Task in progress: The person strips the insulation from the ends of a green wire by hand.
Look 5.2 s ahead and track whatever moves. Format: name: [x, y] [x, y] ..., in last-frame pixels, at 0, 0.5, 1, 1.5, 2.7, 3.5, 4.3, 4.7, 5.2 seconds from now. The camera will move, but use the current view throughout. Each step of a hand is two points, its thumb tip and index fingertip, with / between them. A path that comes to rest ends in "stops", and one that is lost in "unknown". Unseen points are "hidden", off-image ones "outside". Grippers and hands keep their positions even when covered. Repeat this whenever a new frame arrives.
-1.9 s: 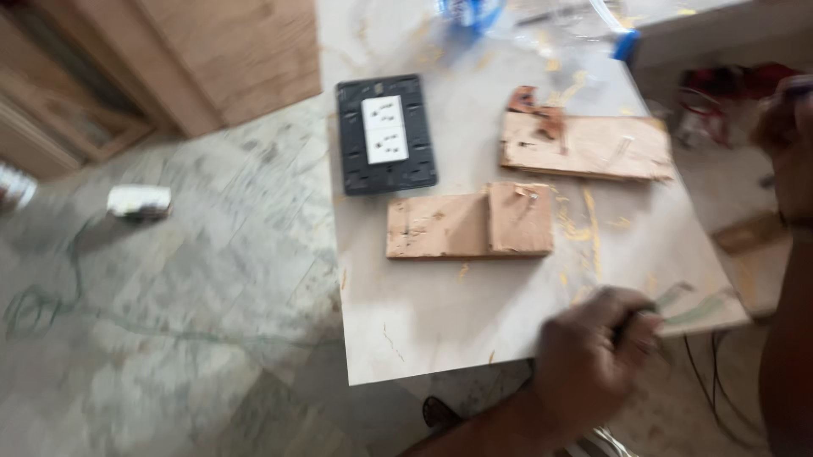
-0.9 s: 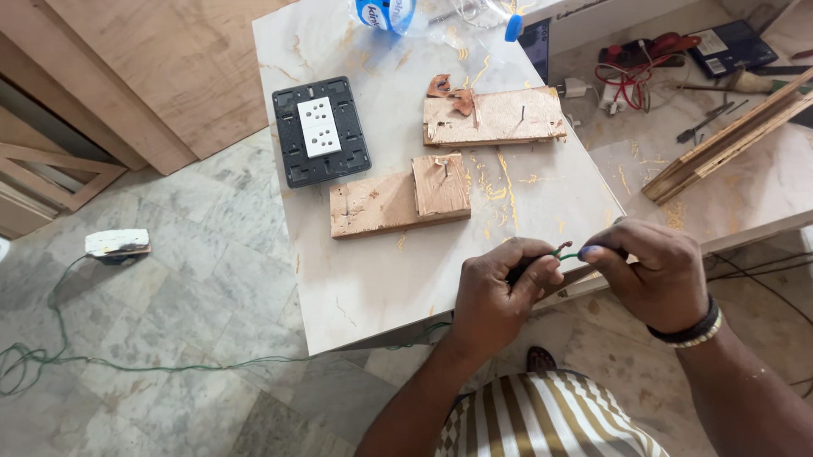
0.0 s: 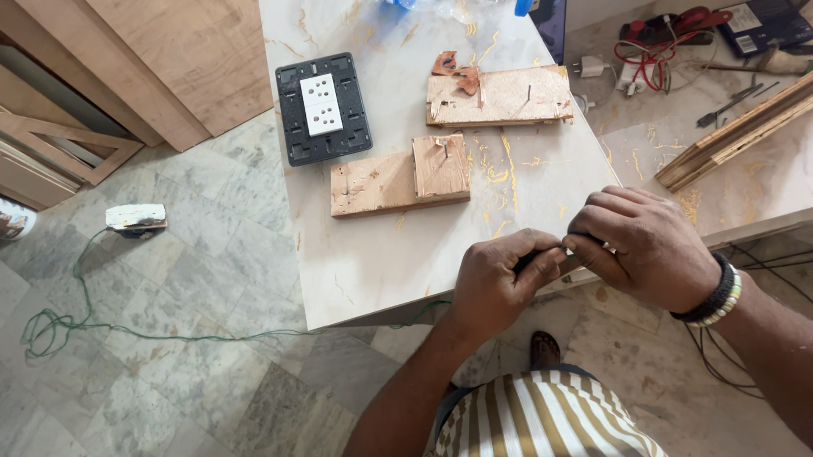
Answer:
green electrical wire: [564, 254] [568, 259] [566, 263] [559, 246] [557, 239] [577, 282] [614, 293] [642, 244] [626, 263]
left hand: [561, 254]/[562, 244] [559, 255]/[561, 248] [560, 258]/[561, 249] [548, 241]/[551, 237] [549, 244]/[550, 235] [569, 277]/[568, 268] [605, 290]/[604, 278] [642, 236]/[634, 223] [599, 274]/[600, 252]
right hand: [569, 248]/[583, 237] [583, 255]/[576, 241] [569, 245]/[576, 246] [585, 248]/[583, 233] [576, 232]/[583, 236] [596, 280]/[591, 271] [630, 297]/[626, 276] [623, 278]/[608, 230] [636, 275]/[632, 263]

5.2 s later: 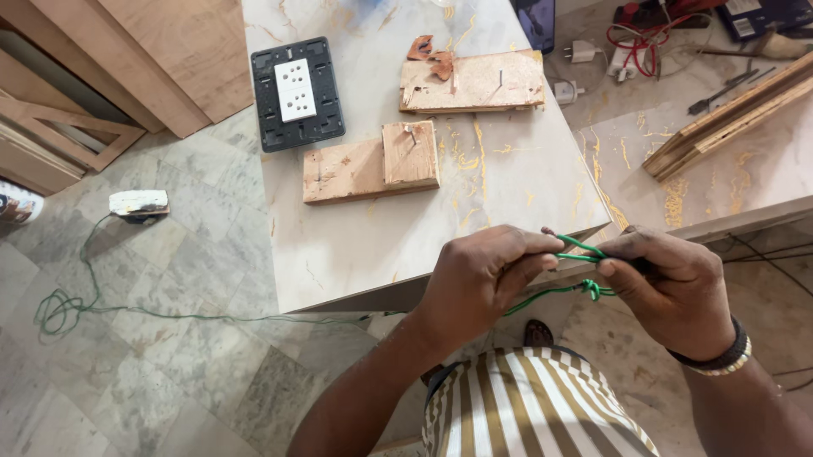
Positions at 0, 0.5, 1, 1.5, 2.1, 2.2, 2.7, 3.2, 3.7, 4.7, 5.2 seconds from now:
green electrical wire: [587, 253] [538, 217] [525, 222] [521, 224] [521, 220] [522, 221] [524, 222] [530, 218] [533, 212] [527, 215] [538, 207]
left hand: [554, 262]/[557, 241] [506, 227]/[502, 232] [500, 225]/[496, 208] [486, 228]/[485, 220] [483, 219]/[478, 213] [483, 219]/[479, 215] [487, 215]/[480, 214] [502, 229]/[497, 216] [507, 219]/[502, 216] [497, 218]/[492, 206] [455, 200]/[409, 133]
right hand: [602, 265]/[599, 253] [548, 221]/[550, 216] [544, 225]/[545, 224] [542, 226]/[543, 231] [540, 226]/[540, 227] [540, 227]/[541, 229] [541, 227]/[539, 230] [546, 221]/[548, 224] [549, 221]/[549, 224] [545, 226]/[549, 226] [551, 214]/[552, 216]

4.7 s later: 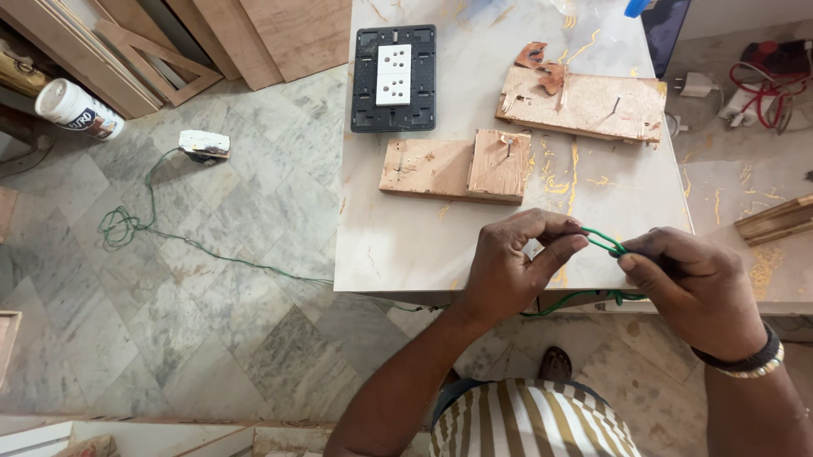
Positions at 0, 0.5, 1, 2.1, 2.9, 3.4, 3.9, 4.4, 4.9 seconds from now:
green electrical wire: [611, 246] [621, 239] [619, 239] [629, 230] [629, 231] [631, 227] [633, 227] [648, 285] [633, 325]
stepped plywood block with a nail: [453, 168] [453, 168] [472, 175] [503, 161] [490, 180] [470, 221] [476, 219] stops
left hand: [582, 244]/[577, 230] [540, 216]/[509, 135] [521, 224]/[499, 120] [462, 136]/[449, 96] [441, 188]/[442, 107] [408, 220]/[400, 159] [419, 235]/[394, 172] [538, 359]/[525, 321] [609, 353]/[611, 328]
right hand: [625, 262]/[628, 262] [635, 251]/[636, 253] [629, 251]/[630, 254] [641, 241]/[637, 245] [643, 240]/[639, 244] [644, 238]/[641, 239] [642, 237]/[639, 237] [657, 300]/[643, 288] [656, 322]/[640, 312]

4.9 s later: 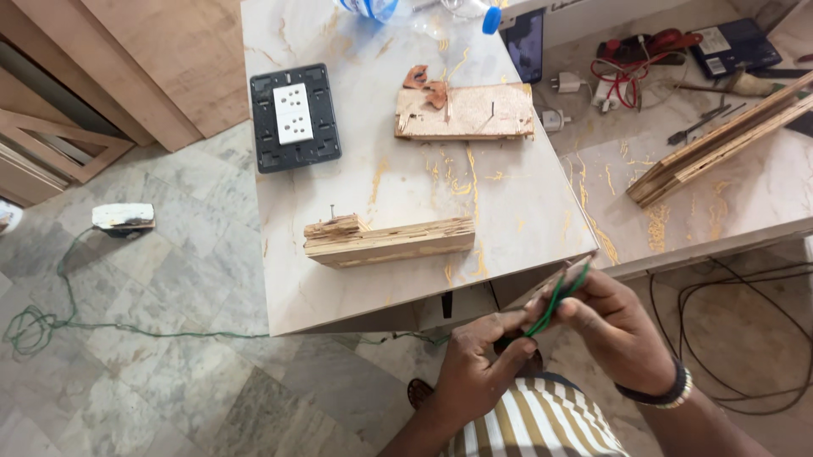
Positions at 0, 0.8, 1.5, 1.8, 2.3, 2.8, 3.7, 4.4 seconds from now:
green electrical wire: [549, 311] [499, 307] [507, 282] [503, 289] [512, 301] [509, 297] [516, 284] [508, 297]
left hand: [531, 342]/[530, 319] [483, 316]/[487, 311] [492, 289]/[488, 283] [490, 295]/[484, 288] [499, 304]/[494, 294] [494, 296]/[492, 303] [503, 283]/[511, 279] [501, 290]/[507, 280]
right hand: [567, 303]/[554, 298] [596, 298]/[590, 286] [589, 276]/[588, 299] [582, 286]/[574, 314] [573, 298]/[568, 273] [565, 264]/[565, 264] [535, 276]/[530, 269] [518, 280]/[518, 273]

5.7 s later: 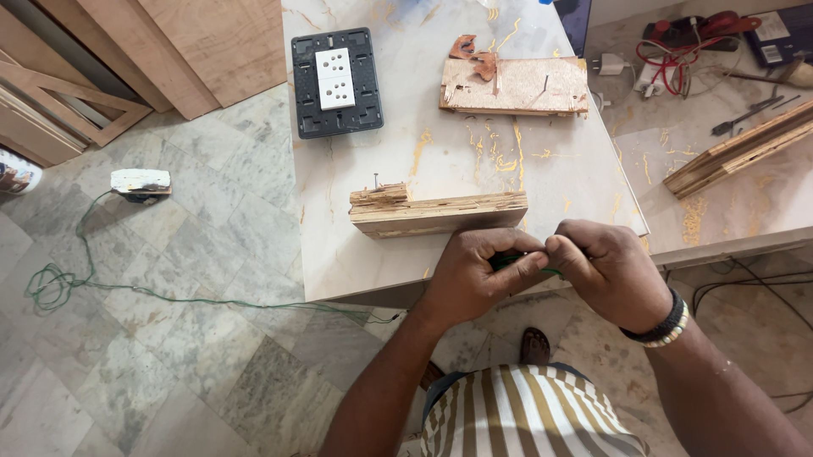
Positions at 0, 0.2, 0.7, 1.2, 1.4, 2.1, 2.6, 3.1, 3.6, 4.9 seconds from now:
green electrical wire: [546, 267] [547, 265] [544, 267] [554, 254] [550, 257] [552, 253] [566, 247] [570, 232] [553, 245] [557, 259]
left hand: [543, 262]/[544, 254] [542, 259]/[542, 253] [541, 260]/[543, 254] [544, 261]/[543, 248] [547, 265]/[543, 253] [546, 253]/[540, 244] [552, 253]/[548, 246] [547, 242]/[550, 240] [542, 246]/[543, 239] [550, 265]/[548, 254]
right hand: [551, 244]/[561, 259] [554, 251]/[560, 247] [552, 250]/[559, 256] [571, 262]/[572, 253] [568, 253]/[571, 251] [560, 267]/[560, 255] [581, 248]/[585, 253] [590, 223]/[587, 221] [563, 231]/[579, 239] [563, 254]/[579, 261]

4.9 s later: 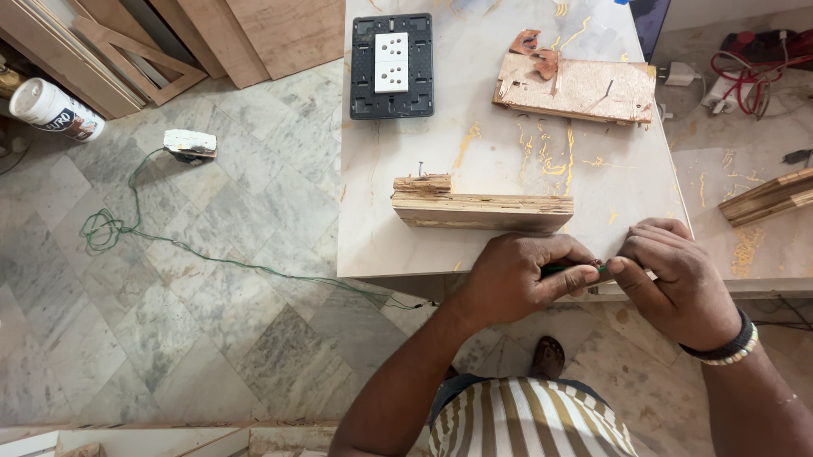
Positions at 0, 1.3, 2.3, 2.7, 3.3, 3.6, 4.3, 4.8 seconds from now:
green electrical wire: [602, 269] [600, 270] [600, 234] [597, 237] hidden hidden [601, 233] [601, 244]
left hand: [595, 275]/[592, 263] [595, 271]/[594, 263] [592, 252]/[583, 235] [581, 256]/[576, 236] [574, 289]/[574, 268] [576, 290]/[573, 268] [593, 249]/[580, 235] [593, 253]/[585, 238]
right hand: [609, 265]/[625, 274] [601, 278]/[625, 284] [646, 80]/[655, 77] [642, 68]/[650, 62] [641, 63]/[648, 53] [643, 62]/[649, 50] [696, 75]/[697, 59] [656, 266]/[652, 239]

